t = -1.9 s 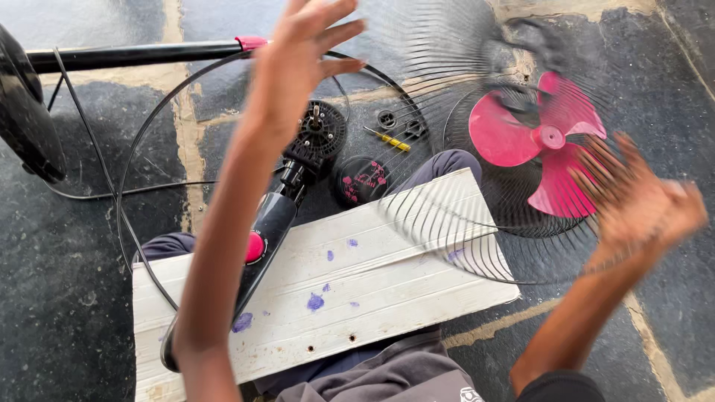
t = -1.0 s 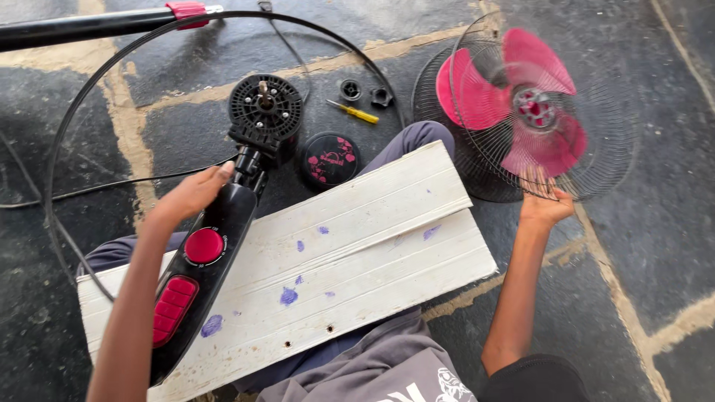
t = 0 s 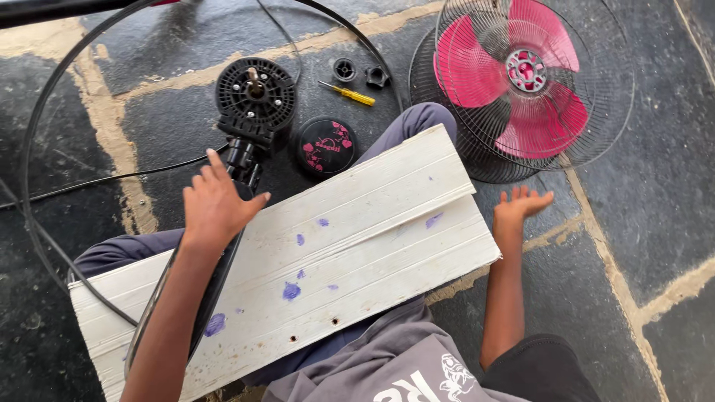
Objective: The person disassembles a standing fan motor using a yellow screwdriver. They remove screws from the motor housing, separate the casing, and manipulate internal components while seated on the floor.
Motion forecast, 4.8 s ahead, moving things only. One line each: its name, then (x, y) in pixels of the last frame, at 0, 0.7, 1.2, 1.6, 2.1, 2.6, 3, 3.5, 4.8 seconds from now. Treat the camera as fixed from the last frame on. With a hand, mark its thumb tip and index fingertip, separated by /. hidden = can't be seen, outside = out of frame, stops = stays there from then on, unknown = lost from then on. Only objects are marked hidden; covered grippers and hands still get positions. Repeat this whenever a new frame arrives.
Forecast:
yellow screwdriver: (349, 94) (349, 94) (345, 117) (335, 94) (284, 56) (253, 77) (252, 77) (253, 79) (251, 86)
black fan motor with pink-buttoned control column: (229, 212) (212, 222) (220, 210) (223, 208) (215, 218) (209, 208) (209, 209) (213, 209) (198, 202)
left hand: (265, 199)/(205, 151) (269, 209)/(211, 166) (272, 215)/(219, 175) (274, 211)/(220, 171) (269, 141)/(202, 103) (280, 137)/(236, 94) (281, 135)/(237, 94) (283, 137)/(239, 95) (250, 109)/(212, 83)
right hand: (556, 194)/(533, 190) (359, 111)/(360, 105) (354, 111)/(357, 104) (332, 95)/(341, 92) (285, 72)/(267, 48) (258, 74)/(259, 59) (260, 75)/(252, 52) (263, 79)/(251, 55) (253, 91)/(250, 81)

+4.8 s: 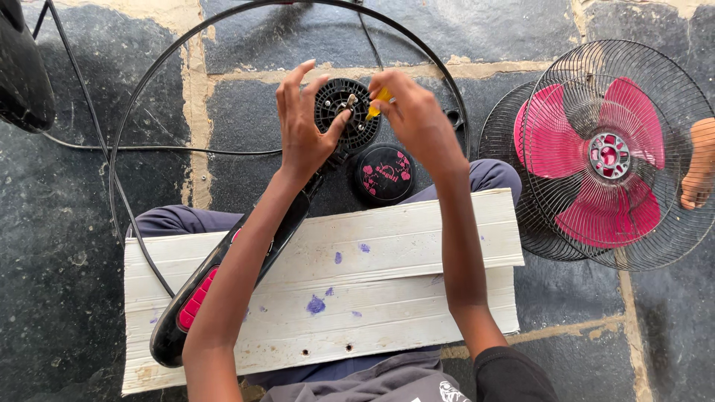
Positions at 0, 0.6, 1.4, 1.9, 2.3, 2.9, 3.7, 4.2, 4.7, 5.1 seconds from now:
yellow screwdriver: (378, 104) (365, 102) (365, 98) (365, 104) (365, 101) (374, 105) (377, 107) (372, 105) (361, 98) (376, 95)
left hand: (351, 111)/(325, 75) (372, 122)/(354, 92) (369, 116)/(361, 103) (375, 119)/(366, 98) (377, 119)/(364, 97) (376, 116)/(369, 103) (375, 120)/(365, 107) (381, 119)/(375, 103) (370, 106)/(359, 90) (381, 105)/(373, 89)
right hand: (368, 101)/(369, 90) (362, 96)/(354, 59) (349, 105)/(362, 86) (361, 103)/(352, 85) (359, 97)/(354, 82) (367, 88)/(390, 105) (374, 104)/(380, 97) (376, 113)/(377, 87) (358, 98)/(374, 87) (368, 109)/(375, 88)

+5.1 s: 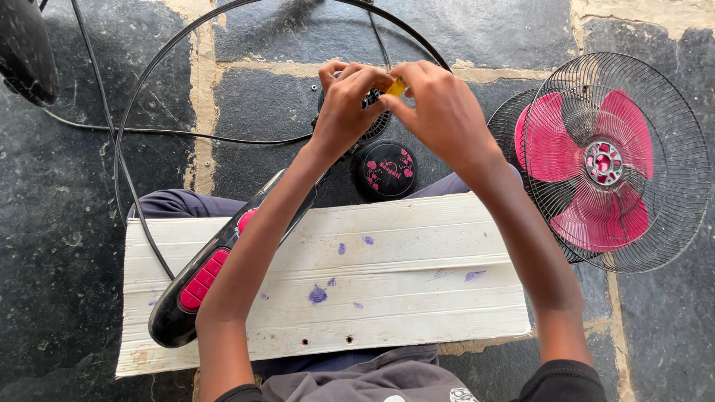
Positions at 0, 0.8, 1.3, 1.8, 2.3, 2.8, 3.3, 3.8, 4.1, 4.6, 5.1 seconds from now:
yellow screwdriver: (394, 89) (397, 99) (397, 101) (399, 102) (394, 92) (395, 94) (388, 106) (302, 15) (295, 19) (280, 12) (318, 43)
small silver screw: hidden hidden hidden hidden hidden hidden hidden (369, 118) (367, 118) (416, 88) hidden
left hand: (397, 101)/(391, 84) (403, 110)/(398, 77) (409, 118)/(401, 96) (404, 117)/(395, 90) (399, 110)/(392, 96) (395, 108)/(395, 92) (393, 108)/(386, 98) (323, 13)/(311, 4) (308, 8)/outside outside (337, 55)/(340, 30)
right hand: (388, 101)/(396, 81) (400, 83)/(407, 78) (398, 87)/(408, 81) (400, 81)/(400, 70) (390, 88)/(410, 65) (386, 102)/(397, 86) (397, 109)/(382, 96) (369, 120)/(375, 112) (365, 121)/(378, 121) (418, 84)/(421, 90) (422, 124)/(427, 124)

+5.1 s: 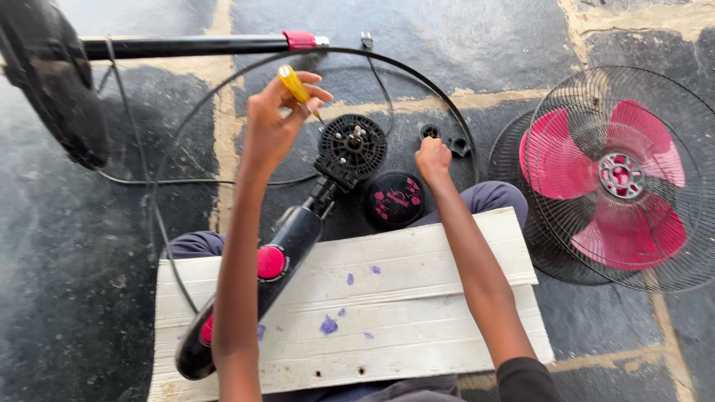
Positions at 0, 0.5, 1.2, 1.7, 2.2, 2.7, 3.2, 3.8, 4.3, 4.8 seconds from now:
yellow screwdriver: (299, 92) (346, 115) (350, 125) (348, 127) (347, 127) (345, 128) (346, 126) (344, 122) (343, 124) (336, 128)
left hand: (317, 99)/(317, 79) (348, 130)/(343, 115) (347, 141)/(343, 129) (344, 143)/(342, 130) (345, 143)/(341, 131) (343, 144)/(339, 131) (343, 144)/(340, 132) (344, 141)/(341, 125) (344, 144)/(337, 131) (353, 143)/(331, 127)
right hand: (423, 148)/(427, 147) (347, 131)/(355, 113) (338, 133)/(351, 126) (335, 134)/(349, 126) (335, 134)/(348, 125) (333, 133)/(345, 124) (331, 132)/(344, 124) (329, 127)/(344, 118) (328, 130)/(347, 127) (328, 139)/(341, 125)

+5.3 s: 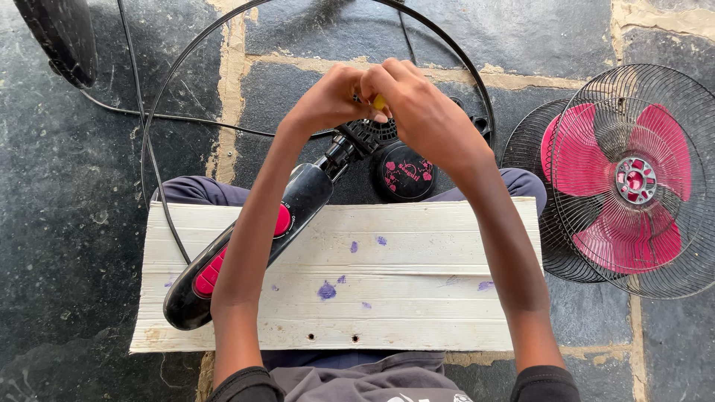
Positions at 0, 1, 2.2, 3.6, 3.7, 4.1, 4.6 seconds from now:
yellow screwdriver: (379, 102) (382, 80) (382, 87) (380, 89) (379, 89) hidden hidden
left hand: (385, 121)/(380, 104) (376, 106)/(386, 95) (374, 106)/(380, 97) (373, 110)/(382, 97) (373, 109)/(382, 99) (368, 103)/(375, 91) (364, 112)/(372, 98)
right hand: (393, 100)/(379, 89) (367, 80)/(386, 76) (365, 86)/(382, 85) (362, 89)/(376, 85) (361, 89)/(375, 86) (363, 77)/(376, 75) (363, 83)/(375, 81)

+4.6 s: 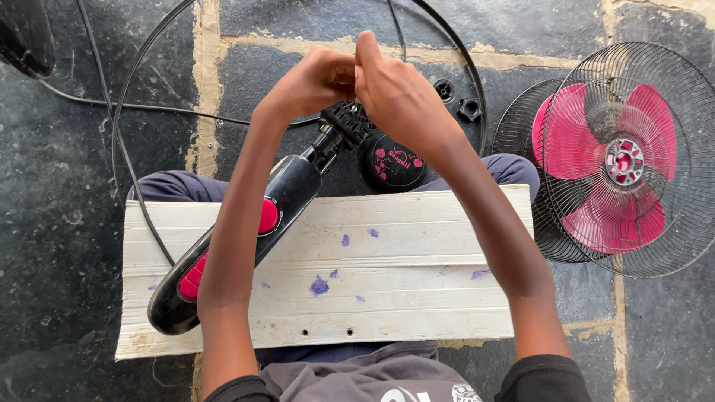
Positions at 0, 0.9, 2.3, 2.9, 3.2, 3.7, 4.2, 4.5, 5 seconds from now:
yellow screwdriver: hidden (371, 85) (361, 73) (376, 79) (375, 80) (365, 83) (332, 66) (313, 56) (208, 6)
left hand: (357, 98)/(366, 83) (373, 107)/(371, 89) (371, 102)/(367, 78) (378, 101)/(377, 77) (382, 108)/(381, 72) (372, 107)/(379, 73) (366, 119)/(362, 103) (346, 86)/(348, 77) (256, 5)/outside
right hand: (358, 67)/(371, 66) (370, 86)/(379, 68) (358, 87)/(380, 64) (378, 77)/(373, 53) (376, 79)/(371, 65) (363, 88)/(354, 73) (360, 106)/(334, 102) (412, 74)/(396, 63) (367, 111)/(356, 106)

